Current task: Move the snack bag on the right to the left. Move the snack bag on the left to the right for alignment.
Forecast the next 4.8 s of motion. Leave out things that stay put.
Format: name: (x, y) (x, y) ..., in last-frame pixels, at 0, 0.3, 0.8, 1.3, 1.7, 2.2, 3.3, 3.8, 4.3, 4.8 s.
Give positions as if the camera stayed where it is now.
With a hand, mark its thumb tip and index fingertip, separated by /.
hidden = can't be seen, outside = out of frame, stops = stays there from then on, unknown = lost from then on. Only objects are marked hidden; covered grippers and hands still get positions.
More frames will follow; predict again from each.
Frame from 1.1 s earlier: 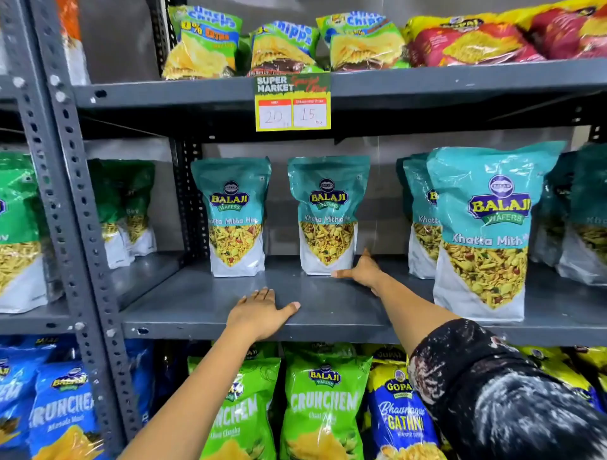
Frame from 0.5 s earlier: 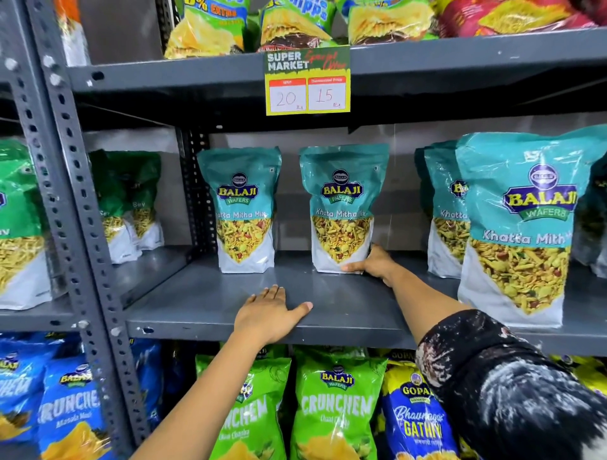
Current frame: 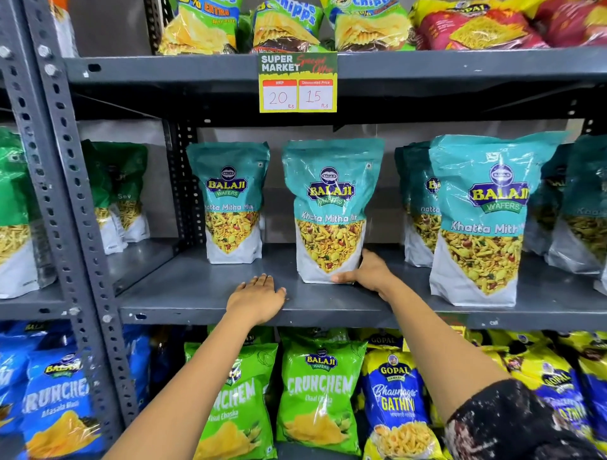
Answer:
teal Balaji Khatta Mitha snack bag: (330, 211) (338, 216) stops
teal Balaji Khatta Mitha snack bag: (230, 203) (230, 203) (230, 203) (230, 203) (230, 203) (230, 203) (220, 214) stops
left hand: (282, 288)/(268, 275) (281, 288)/(267, 275) (281, 289)/(267, 275) (278, 288)/(265, 286) (211, 289)/(197, 279) (194, 290)/(177, 273) (171, 289)/(175, 278) (174, 290)/(176, 290) (169, 291)/(173, 287) (168, 293)/(170, 289)
right hand: (332, 280)/(347, 255) (340, 291)/(360, 265) (339, 297)/(358, 269) (340, 299)/(379, 269) (256, 276)/(276, 263) (228, 255)/(261, 238) (207, 286)/(243, 255) (201, 302)/(247, 269) (211, 306)/(253, 260) (210, 298)/(251, 256)

